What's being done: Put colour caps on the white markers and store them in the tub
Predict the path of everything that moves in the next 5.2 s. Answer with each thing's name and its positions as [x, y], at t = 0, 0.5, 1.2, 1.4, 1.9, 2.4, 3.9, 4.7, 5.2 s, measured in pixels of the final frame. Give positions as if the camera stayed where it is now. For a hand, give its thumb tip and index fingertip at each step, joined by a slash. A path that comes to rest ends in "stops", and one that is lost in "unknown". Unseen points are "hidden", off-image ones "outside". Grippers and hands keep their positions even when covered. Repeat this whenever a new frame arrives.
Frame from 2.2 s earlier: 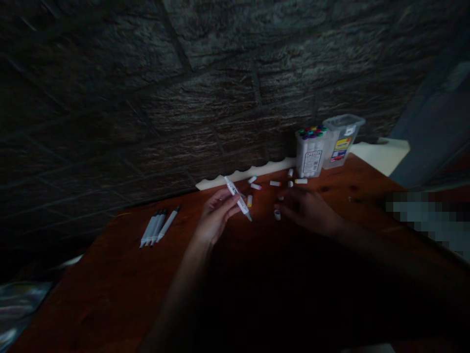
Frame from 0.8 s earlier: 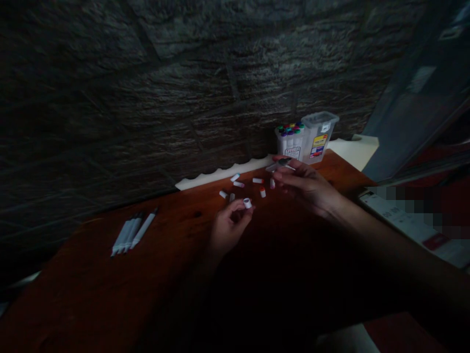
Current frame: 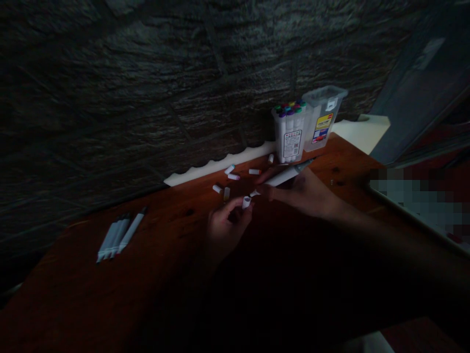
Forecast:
white dual-tip marker: [283, 176] [280, 187] [297, 154] [295, 158] [287, 168] [289, 162] [285, 174] [278, 185] [299, 162]
white cap with yellow end: [226, 194] [226, 194] [226, 194] [226, 194] [226, 194] [226, 194] [240, 202] [243, 203] [247, 205]
left hand: [251, 208]/[253, 203] [251, 211]/[253, 207] [249, 211]/[252, 205] [249, 210]/[252, 205] [250, 210]/[251, 205] [240, 205]/[235, 195] [242, 209]/[241, 200] [248, 213]/[248, 201] [251, 215]/[249, 204]
right hand: [259, 193]/[258, 187] [257, 205]/[252, 198] [270, 169]/[271, 159] [269, 172]/[267, 163] [265, 184]/[261, 177] [267, 173]/[267, 172] [264, 185]/[261, 182] [267, 187]/[259, 183] [273, 171]/[267, 170]

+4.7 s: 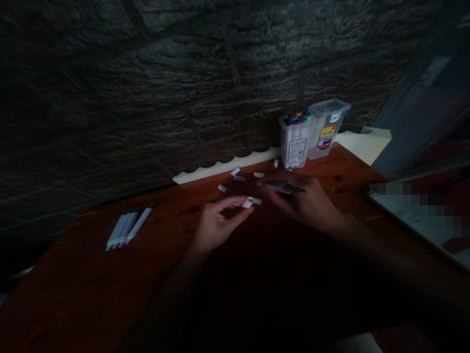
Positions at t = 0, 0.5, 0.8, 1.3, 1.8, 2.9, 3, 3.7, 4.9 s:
white dual-tip marker: [283, 187] [303, 168] [301, 175] [310, 157] [290, 172] [290, 179] [299, 165] [306, 178] [301, 173]
white cap with yellow end: [248, 203] [252, 205] [251, 204] [254, 207] [244, 200] [247, 202] [249, 202] [248, 200] [254, 211]
left hand: [253, 212]/[253, 202] [255, 214]/[254, 204] [254, 214]/[254, 204] [257, 218]/[256, 207] [250, 209]/[247, 199] [253, 212]/[252, 202] [253, 212]/[252, 202] [252, 210]/[251, 201] [261, 223]/[259, 214]
right hand: [272, 188]/[264, 185] [279, 175]/[273, 173] [275, 185]/[271, 184] [283, 171]/[281, 174] [288, 167]/[278, 148] [273, 190]/[262, 184] [281, 177]/[272, 171] [274, 189]/[267, 182] [283, 178]/[275, 171]

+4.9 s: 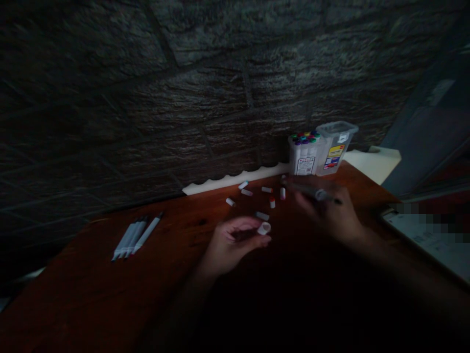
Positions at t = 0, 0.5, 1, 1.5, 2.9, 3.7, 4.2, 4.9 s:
white dual-tip marker: [311, 192] [306, 185] [308, 187] [313, 176] [286, 204] [303, 183] [290, 200] [293, 224]
white marker with teal tip: [122, 242] [122, 242] [122, 242] [122, 242] [122, 242] [122, 242] [157, 237] [213, 229]
white marker with yellow tip: [128, 240] [128, 240] [128, 240] [128, 240] [128, 240] [128, 240] [172, 233] [227, 224]
white dual-tip marker: [135, 238] [135, 238] [135, 238] [135, 238] [135, 238] [135, 238] [184, 232] [246, 223]
white dual-tip marker: [147, 234] [147, 234] [147, 234] [147, 234] [147, 234] [147, 234] [194, 228] [253, 220]
white cap with yellow end: [264, 228] [261, 223] [258, 219] [248, 210] [254, 219] [251, 202] stops
left hand: [270, 241]/[268, 231] [266, 233]/[265, 222] [264, 231]/[261, 220] [253, 217]/[251, 209] [258, 222]/[256, 216] [234, 211]/[236, 205] unknown
right hand: [293, 197]/[285, 189] [288, 192]/[287, 196] [287, 194]/[286, 197] [292, 186]/[288, 187] [274, 213]/[272, 217] [289, 189]/[298, 203] [282, 201]/[298, 217] [286, 227]/[300, 234]

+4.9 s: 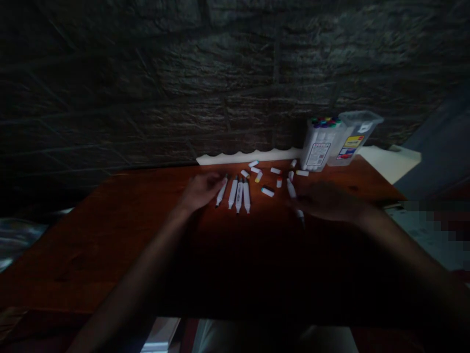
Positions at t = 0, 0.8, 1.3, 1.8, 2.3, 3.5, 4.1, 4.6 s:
white dual-tip marker: [295, 200] [289, 189] stops
white marker with teal tip: [222, 192] [229, 192] hidden hidden hidden hidden [227, 180] [227, 180]
white marker with yellow tip: [233, 193] [233, 193] [239, 187] [233, 191] [236, 187] [219, 185] [193, 177] [216, 179]
white cap with yellow end: [258, 177] [258, 177] [258, 177] [258, 170] [257, 163] [215, 164] [170, 162] [193, 164]
white cap with yellow end: [302, 173] [302, 173] [302, 173] [302, 173] [302, 173] [302, 173] [301, 166] [247, 193]
left hand: [227, 181]/[224, 179] [234, 188]/[229, 194] [238, 191]/[236, 192] [230, 196]/[228, 194] [230, 193]/[239, 182] [212, 166]/[224, 185] [163, 161]/[181, 171] [203, 167]/[208, 167]
right hand: [288, 202]/[299, 211] [287, 188]/[301, 198] [290, 180]/[296, 187] [255, 174]/[258, 172] [264, 166]/[262, 167] [310, 162]/[305, 159] [297, 170]/[295, 168] [252, 200]/[251, 190]

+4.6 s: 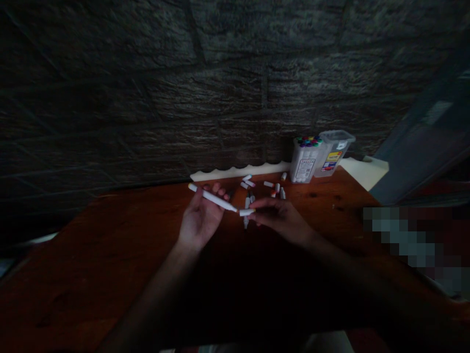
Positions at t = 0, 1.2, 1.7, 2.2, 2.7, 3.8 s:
white marker with yellow tip: [215, 199] [267, 195] [273, 190] [304, 188] [309, 185] hidden
white cap with yellow end: [193, 187] [290, 175] [291, 170] [322, 169] [325, 164] hidden
white cap with yellow end: [246, 212] [248, 211] [256, 208] [288, 206] [295, 206] hidden
left hand: [202, 188]/[208, 189] [246, 212]/[248, 201] [254, 219]/[256, 211] [237, 204]/[237, 199] [226, 199]/[226, 194] [217, 196]/[220, 191]
right hand: [252, 218]/[249, 208] [282, 182]/[282, 178] [274, 187]/[272, 181] [337, 158]/[311, 190] [334, 154]/[313, 183] [320, 129]/[327, 116]

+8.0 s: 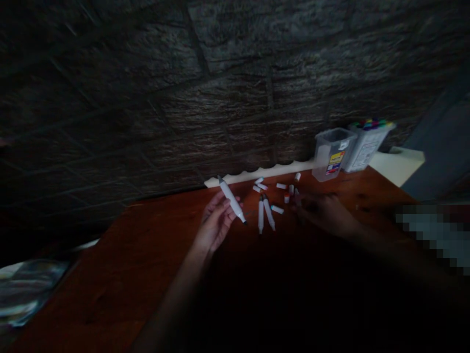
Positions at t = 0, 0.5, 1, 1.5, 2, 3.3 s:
white marker with teal tip: [232, 200] [225, 201] [224, 201] [250, 220] [260, 245] [205, 211]
white cap with teal end: [277, 209] [277, 209] [277, 209] [283, 205] [294, 186] [186, 200]
left hand: [232, 201]/[230, 191] [226, 202]/[225, 190] [227, 200]/[222, 193] [252, 223]/[254, 209] [261, 248]/[268, 233] [174, 189]/[200, 217]
right hand: [297, 207]/[294, 203] [298, 214]/[294, 214] [296, 212]/[293, 211] [289, 209]/[286, 205] [294, 199]/[292, 183] [268, 178]/[262, 176]

